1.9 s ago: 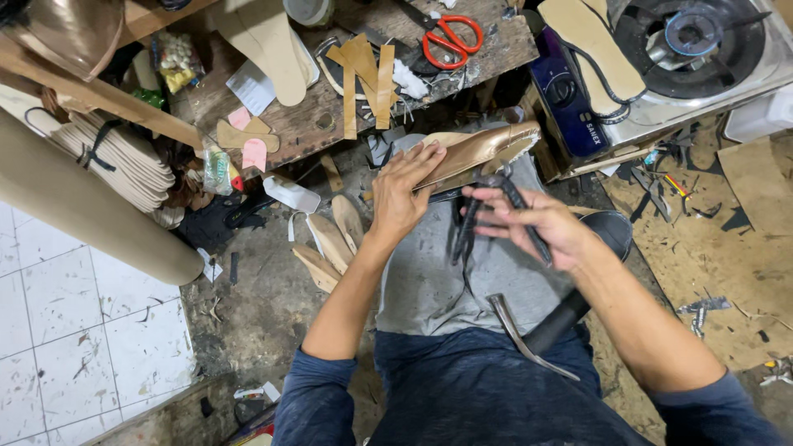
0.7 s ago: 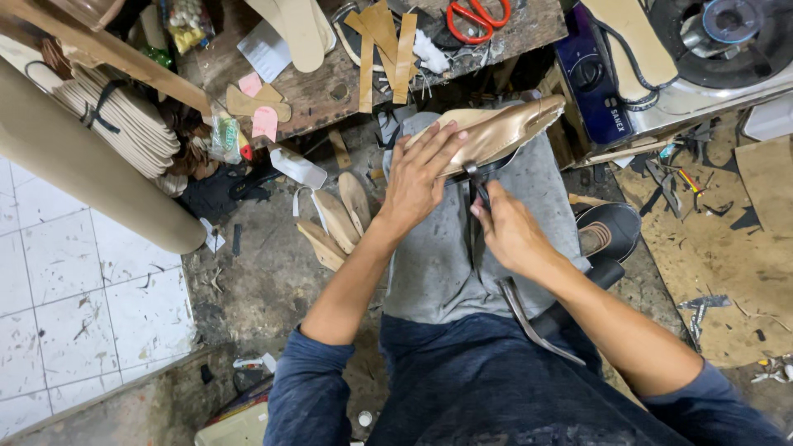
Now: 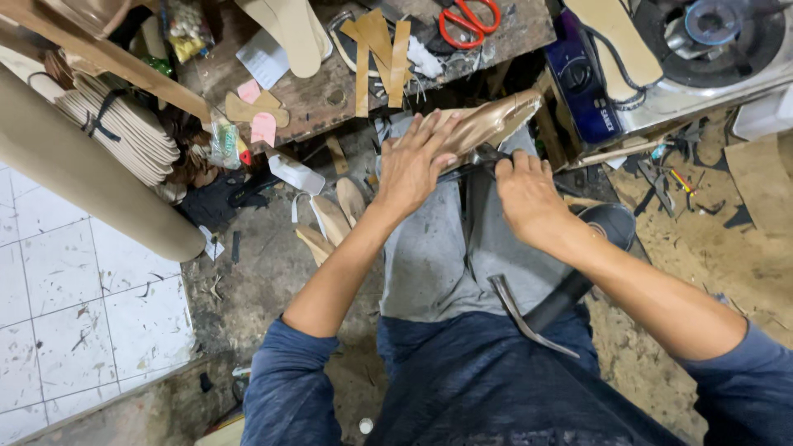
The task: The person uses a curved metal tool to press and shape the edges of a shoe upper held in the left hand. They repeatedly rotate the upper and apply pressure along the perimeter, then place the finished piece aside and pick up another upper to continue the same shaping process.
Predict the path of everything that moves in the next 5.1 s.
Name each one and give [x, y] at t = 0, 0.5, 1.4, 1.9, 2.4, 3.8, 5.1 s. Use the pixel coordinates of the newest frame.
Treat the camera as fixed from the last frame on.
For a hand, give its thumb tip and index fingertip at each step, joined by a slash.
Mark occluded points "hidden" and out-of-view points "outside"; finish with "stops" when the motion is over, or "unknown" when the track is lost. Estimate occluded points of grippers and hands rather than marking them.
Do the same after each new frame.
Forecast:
bronze shoe upper on wooden last: [477, 128] [485, 128] [482, 118] [492, 111] [490, 109] [492, 142] [484, 137]
black metal pincers: [489, 161] [492, 164] [501, 146] [510, 136] [529, 144] [492, 303] [492, 303]
curved-head hammer with black handle: [545, 312] [545, 312] [545, 312] [545, 312] [545, 312] [637, 343] [554, 176]
left hand: [455, 157]/[455, 115] [461, 155]/[464, 110] [473, 132]/[478, 91] [488, 124]/[490, 83] [496, 119]/[497, 88] [477, 172]/[492, 119] [470, 158]/[482, 120]
right hand: [516, 199]/[508, 173] [514, 203]/[508, 176] [530, 173]/[528, 156] [545, 163]/[539, 146] [541, 162]/[529, 150] [682, 326]/[636, 311] [529, 180]/[542, 152]

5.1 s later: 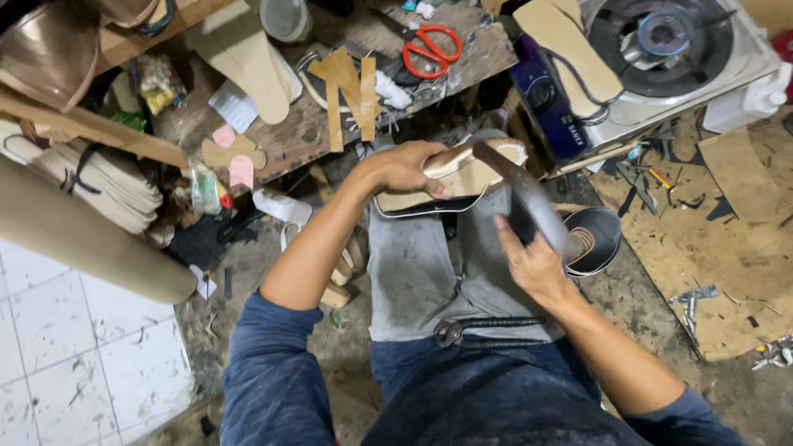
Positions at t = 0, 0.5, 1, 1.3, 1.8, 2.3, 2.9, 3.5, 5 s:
bronze shoe upper on wooden last: [454, 173] [443, 174] [434, 171] [432, 171] [435, 172] [432, 175] [430, 177] [430, 201] [442, 175]
black metal pincers: [488, 332] [488, 332] [488, 332] [488, 332] [488, 332] [488, 332] [488, 332] [488, 332] [467, 216]
curved-head hammer with black handle: [525, 208] [495, 201] [458, 210] [449, 207] [474, 218] [505, 203] [523, 167] [547, 335] [547, 343]
left hand: [442, 196]/[451, 156] [410, 200]/[397, 161] [396, 202]/[383, 164] [395, 202]/[382, 164] [394, 202]/[384, 164] [397, 202]/[386, 165] [396, 203]/[385, 166] [398, 229]/[381, 189] [426, 205]/[428, 182]
right hand: [499, 218]/[509, 189] [483, 229]/[495, 217] [439, 226]/[441, 203] [430, 226]/[434, 208] [454, 221]/[452, 210] [479, 215]/[484, 202] [496, 199]/[502, 209] [561, 324]/[566, 303] [456, 236]/[468, 231]

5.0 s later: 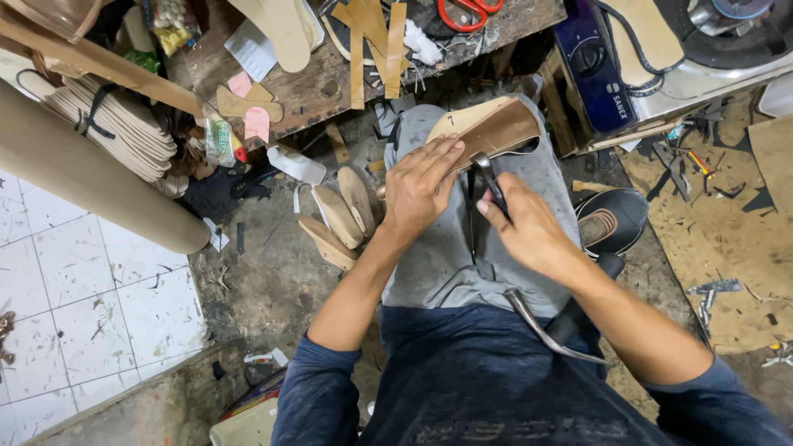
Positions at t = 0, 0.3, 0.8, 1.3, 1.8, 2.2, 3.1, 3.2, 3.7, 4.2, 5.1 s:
bronze shoe upper on wooden last: [473, 136] [475, 130] [477, 131] [481, 124] [492, 120] [492, 133] [474, 158] [475, 160] [463, 156] [471, 151] [474, 145]
black metal pincers: [492, 186] [485, 177] [498, 180] [512, 153] [524, 140] [515, 208] [465, 205] [463, 207] [451, 205] [464, 201] [469, 195]
left hand: [452, 169]/[458, 143] [453, 153]/[460, 130] [468, 145]/[467, 112] [485, 136]/[490, 101] [502, 123]/[510, 89] [505, 136]/[514, 97] [436, 209]/[444, 165] [436, 209]/[443, 165] [422, 206]/[433, 159] [434, 188]/[439, 152] [444, 180]/[445, 141]
right hand: [482, 205]/[495, 201] [475, 188]/[492, 184] [493, 199]/[502, 190] [531, 184]/[527, 161] [539, 172]/[542, 161] [502, 222]/[502, 217] [463, 228]/[476, 220] [462, 240]/[475, 230] [474, 235]/[473, 219] [484, 232]/[484, 215] [483, 220]/[490, 212]

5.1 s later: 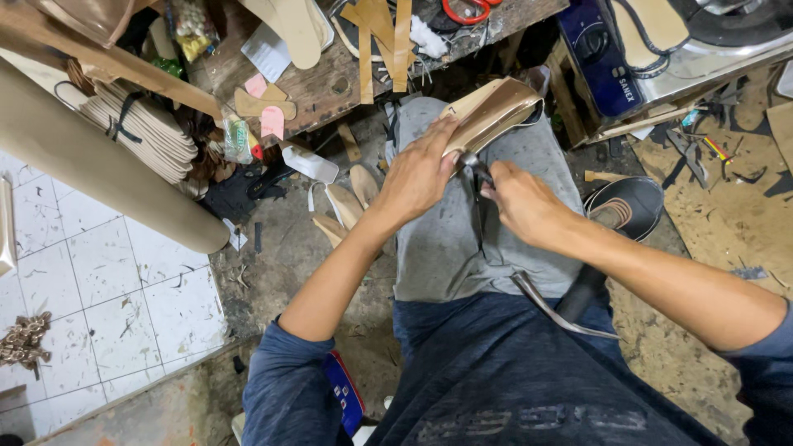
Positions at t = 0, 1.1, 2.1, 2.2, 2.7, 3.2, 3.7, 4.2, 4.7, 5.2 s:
bronze shoe upper on wooden last: [481, 120] [481, 119] [498, 133] [496, 131] [493, 133] [493, 129] [489, 130] stops
black metal pincers: [478, 173] [497, 287] [496, 278] stops
curved-head hammer with black handle: [574, 302] [574, 302] [556, 161] [542, 157] [588, 181] [494, 189] [512, 179] [573, 161] [583, 138] [567, 150]
left hand: [453, 156]/[453, 118] [457, 148]/[449, 119] [463, 174]/[458, 139] [460, 175]/[453, 139] [459, 177]/[454, 139] [453, 179]/[453, 141] stops
right hand: [492, 195]/[499, 186] [515, 287]/[498, 254] [542, 183]/[541, 176] [526, 180]/[530, 169] [530, 177]/[534, 170] [495, 208]/[507, 188] [500, 197]/[504, 182] [540, 157]/[546, 159] [547, 144]/[553, 145] [539, 165]/[542, 146]

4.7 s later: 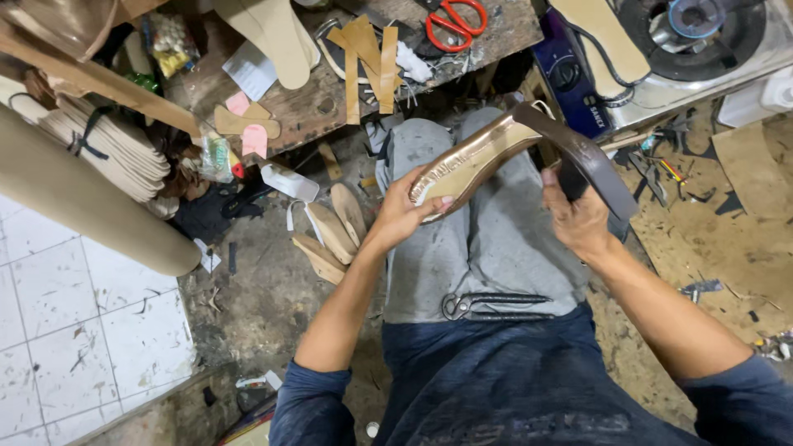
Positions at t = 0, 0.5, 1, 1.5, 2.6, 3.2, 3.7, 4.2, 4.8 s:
bronze shoe upper on wooden last: [481, 157] [480, 157] [480, 149] [492, 163] [423, 108] [472, 181] [492, 164] [516, 173] outside
curved-head hammer with black handle: [575, 164] [564, 175] [466, 218] [560, 307] stops
left hand: [448, 200]/[442, 165] [448, 201]/[442, 167] [443, 203]/[443, 161] [416, 195]/[437, 156] [371, 119]/[457, 106] [427, 174]/[470, 158] [501, 175]/[467, 97] [517, 149]/[483, 77] [439, 188]/[446, 173]
right hand: [540, 168]/[546, 169] [535, 188]/[537, 171] [484, 234]/[482, 205] [578, 203]/[581, 189] [539, 240]/[537, 228] [497, 199]/[497, 153] [493, 155]/[505, 92] [567, 189]/[494, 197] [740, 8]/outside

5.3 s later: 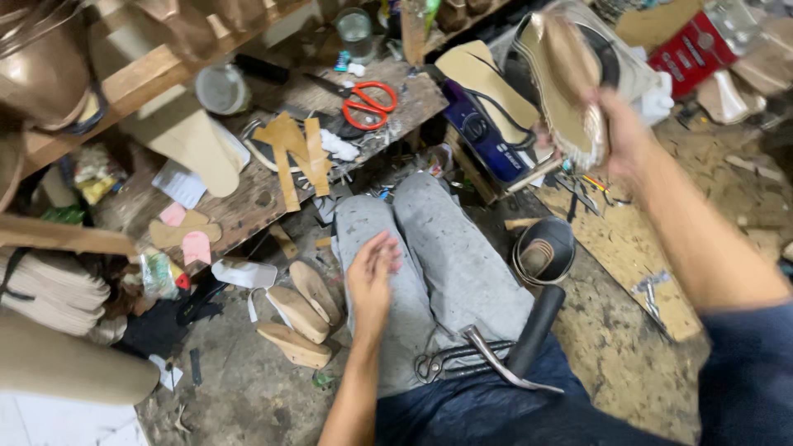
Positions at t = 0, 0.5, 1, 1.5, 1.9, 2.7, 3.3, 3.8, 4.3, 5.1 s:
bronze shoe upper on wooden last: [564, 87] [417, 260] [427, 268] [418, 233] [390, 264] [472, 257] [607, 51] [462, 233] [395, 203] [408, 277]
left hand: [388, 247]/[389, 228] [430, 252]/[362, 200] [447, 270]/[387, 219] [431, 252]/[385, 206] [416, 274]/[334, 233] [456, 262]/[409, 198] [387, 257]/[385, 238] [435, 216]/[414, 182] [419, 232]/[352, 174] [434, 275]/[371, 262]
right hand: [578, 92]/[546, 101] [439, 262]/[430, 198] [421, 260]/[396, 214] [432, 248]/[422, 200] [497, 370]/[488, 351] [527, 278]/[455, 261] [581, 90]/[652, 39] [508, 234]/[450, 244] [438, 242]/[437, 185] [430, 301]/[442, 247]

